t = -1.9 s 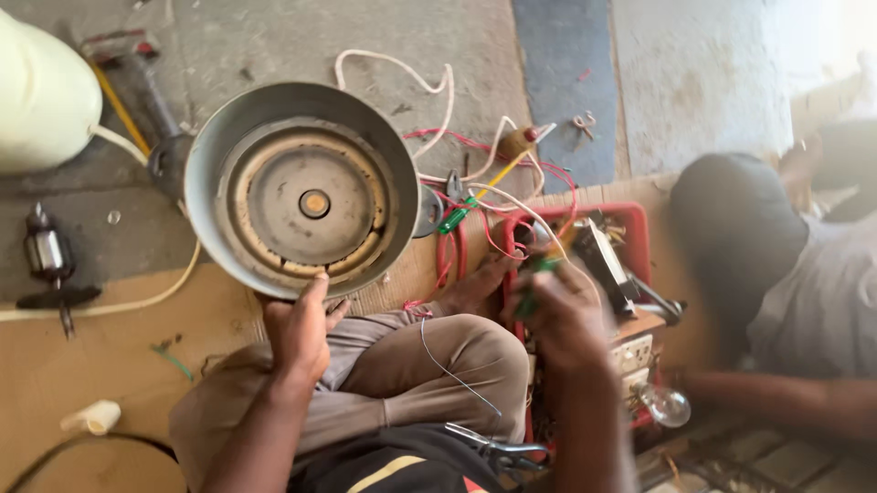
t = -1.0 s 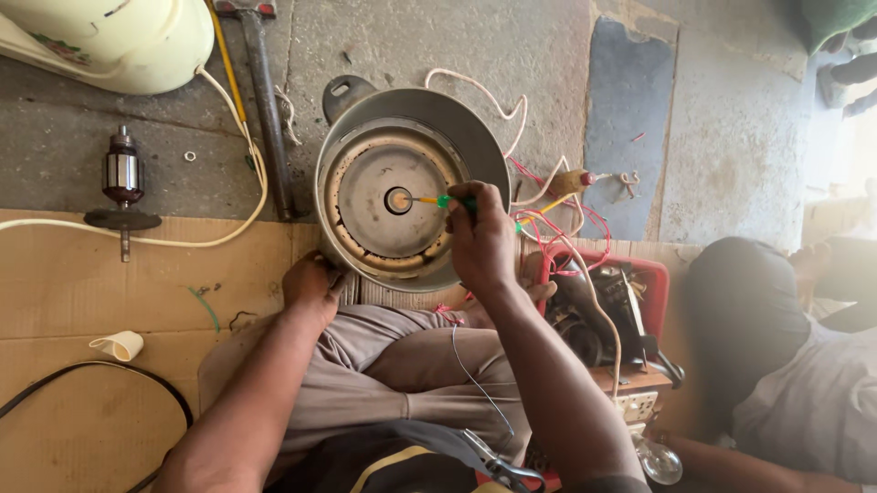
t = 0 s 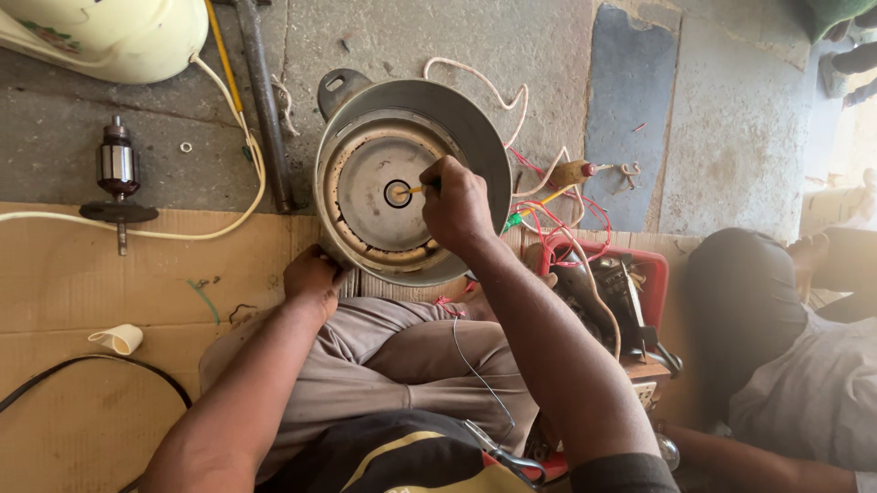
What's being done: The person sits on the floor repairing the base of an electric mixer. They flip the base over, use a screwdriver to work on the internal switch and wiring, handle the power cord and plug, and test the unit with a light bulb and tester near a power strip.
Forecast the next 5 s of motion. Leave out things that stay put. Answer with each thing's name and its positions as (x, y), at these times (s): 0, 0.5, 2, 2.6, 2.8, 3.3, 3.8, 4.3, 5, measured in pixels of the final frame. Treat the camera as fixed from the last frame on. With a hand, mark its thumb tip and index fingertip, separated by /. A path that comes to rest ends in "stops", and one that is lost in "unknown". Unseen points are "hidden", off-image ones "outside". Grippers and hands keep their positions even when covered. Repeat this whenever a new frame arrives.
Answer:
round metal appliance base: (412, 182) (415, 181) (361, 177) (349, 180) (355, 173) (384, 183) (387, 186) (376, 184) (406, 181)
green-handled screwdriver with yellow shaft: (425, 189) (430, 187) hidden hidden hidden (408, 191) (411, 193) (405, 196) (416, 189)
left hand: (329, 248)/(340, 228) (325, 247)/(338, 229) (304, 242)/(327, 230) (299, 244)/(318, 239) (295, 237)/(322, 234) (304, 244)/(320, 238) (304, 247)/(322, 237) (302, 248)/(326, 233) (315, 247)/(330, 237)
right hand: (429, 186)/(428, 179) (436, 183)/(433, 174) (376, 189)/(382, 147) (377, 189)/(381, 162) (390, 198)/(398, 166) (414, 192)/(411, 182) (420, 191)/(416, 184) (413, 194)/(410, 185) (423, 187)/(420, 178)

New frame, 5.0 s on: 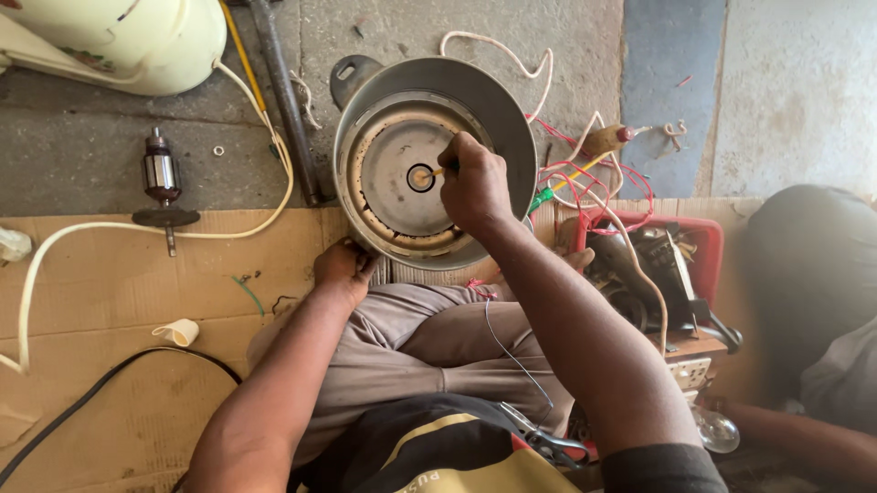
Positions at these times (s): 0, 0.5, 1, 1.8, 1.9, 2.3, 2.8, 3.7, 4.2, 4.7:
round metal appliance base: (434, 163) (437, 163) (431, 164) (383, 163) (380, 168) (367, 166) (368, 163) (406, 166) (364, 169) (384, 163)
left hand: (350, 236)/(364, 225) (353, 239)/(366, 221) (352, 236)/(367, 221) (332, 230)/(357, 216) (327, 231)/(353, 220) (308, 231)/(336, 220) (317, 228)/(344, 218) (321, 233)/(343, 222) (322, 221)/(342, 222) (340, 219)/(363, 210)
right hand: (450, 167)/(446, 158) (459, 164)/(454, 154) (447, 175)/(443, 165) (417, 174)/(418, 138) (407, 170)/(409, 137) (411, 164)/(401, 130) (400, 167)/(392, 146) (436, 176)/(436, 164) (423, 185)/(420, 164) (441, 166)/(423, 184)

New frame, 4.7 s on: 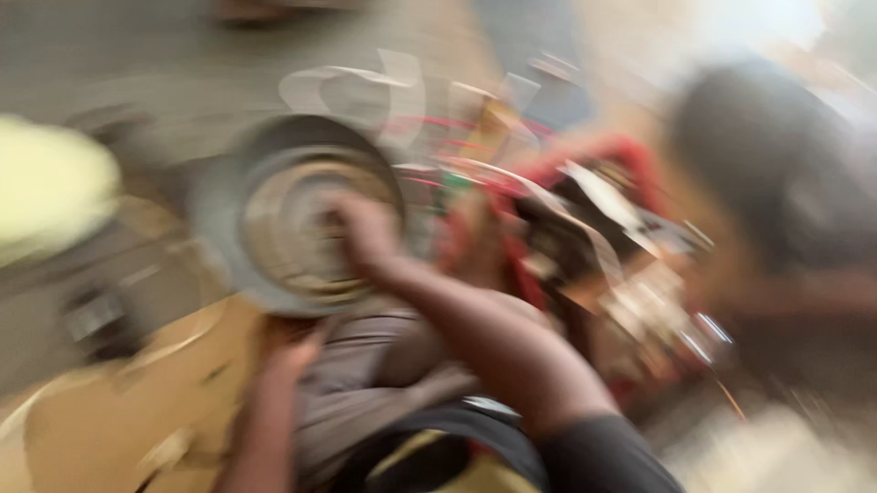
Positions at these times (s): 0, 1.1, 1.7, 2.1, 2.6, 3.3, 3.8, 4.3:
round metal appliance base: (297, 215) (351, 178) (352, 181) (356, 180) (353, 184) (344, 195) (299, 217) (317, 213)
green-handled screwdriver with yellow shaft: hidden (358, 191) (360, 171) (350, 190) (348, 194) (423, 182) (457, 350) (461, 336)
left hand: (276, 283)/(300, 265) (302, 271)/(313, 265) (308, 280)/(315, 267) (314, 280)/(319, 267) (314, 281)/(317, 267) (331, 283)/(326, 283) (317, 316)/(306, 288) (313, 291)/(314, 275)
right hand: (337, 198)/(330, 221) (367, 183)/(358, 176) (371, 171)/(365, 166) (364, 183)/(352, 178) (362, 186)/(352, 182) (471, 193)/(477, 185) (507, 343)/(511, 337) (507, 326)/(499, 294)

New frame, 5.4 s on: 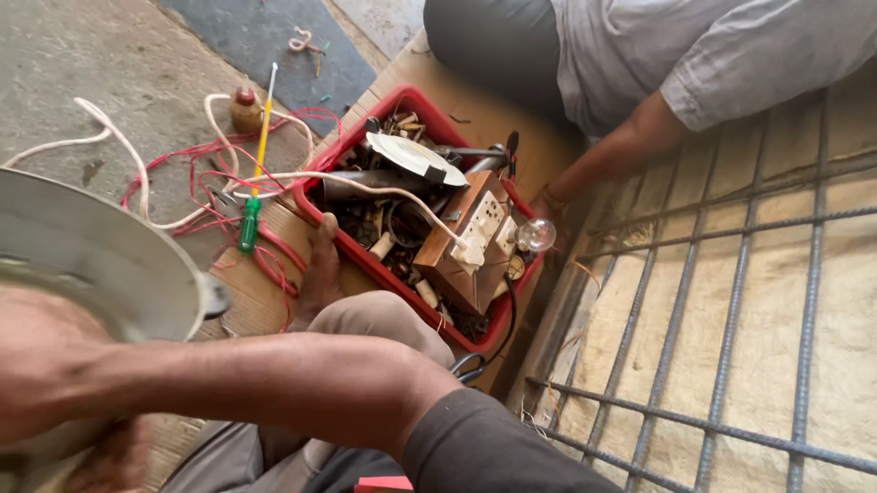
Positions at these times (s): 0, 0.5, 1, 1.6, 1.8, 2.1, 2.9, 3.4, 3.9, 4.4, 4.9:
round metal appliance base: (68, 301) outside outside (26, 353) (23, 343) (69, 304) (81, 299) stops
green-handled screwdriver with yellow shaft: hidden outside (49, 378) (322, 321) (297, 299) (320, 251) (319, 249) (318, 251) (316, 252) (296, 227) (232, 308)
left hand: (117, 441)/(103, 433) (13, 442)/outside unknown
right hand: (22, 425)/outside outside outside (276, 287)/(264, 289) (295, 251)/(279, 241) (339, 218)/(330, 204) (345, 219)/(338, 206) (343, 221)/(338, 215) (343, 221)/(338, 212) (342, 241)/(335, 233) (271, 307)/(261, 297)

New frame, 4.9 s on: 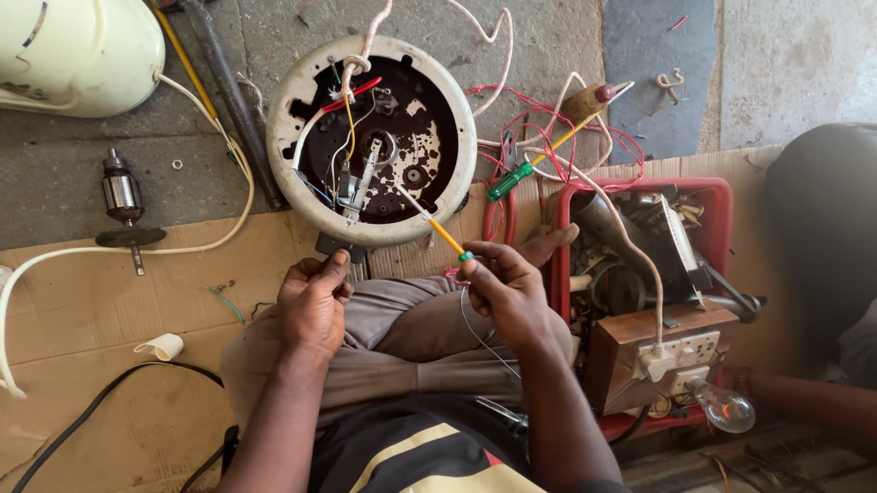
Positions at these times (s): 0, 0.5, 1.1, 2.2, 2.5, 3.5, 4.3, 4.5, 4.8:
green-handled screwdriver with yellow shaft: (447, 237) (424, 236) (421, 236) (417, 237) stops
right hand: (471, 263)/(468, 248) (436, 259)/(438, 245) (437, 255)/(435, 240) (424, 257)/(429, 243) stops

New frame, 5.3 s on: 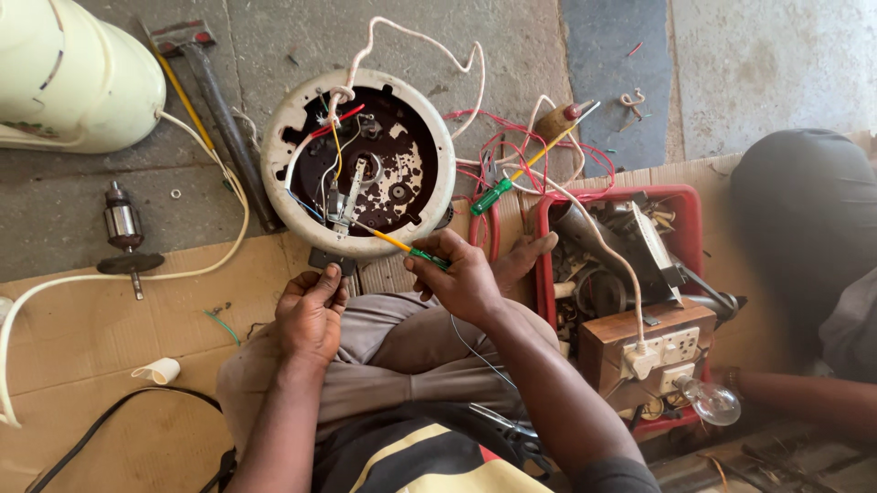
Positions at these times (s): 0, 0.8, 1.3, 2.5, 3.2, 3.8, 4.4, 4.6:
green-handled screwdriver with yellow shaft: (401, 245) (473, 234) (471, 235) (429, 218) (420, 205) stops
right hand: (410, 262)/(416, 250) (497, 263)/(492, 252) (495, 262)/(491, 252) (441, 231)/(454, 228) (436, 217)/(452, 218) (435, 225)/(456, 225) stops

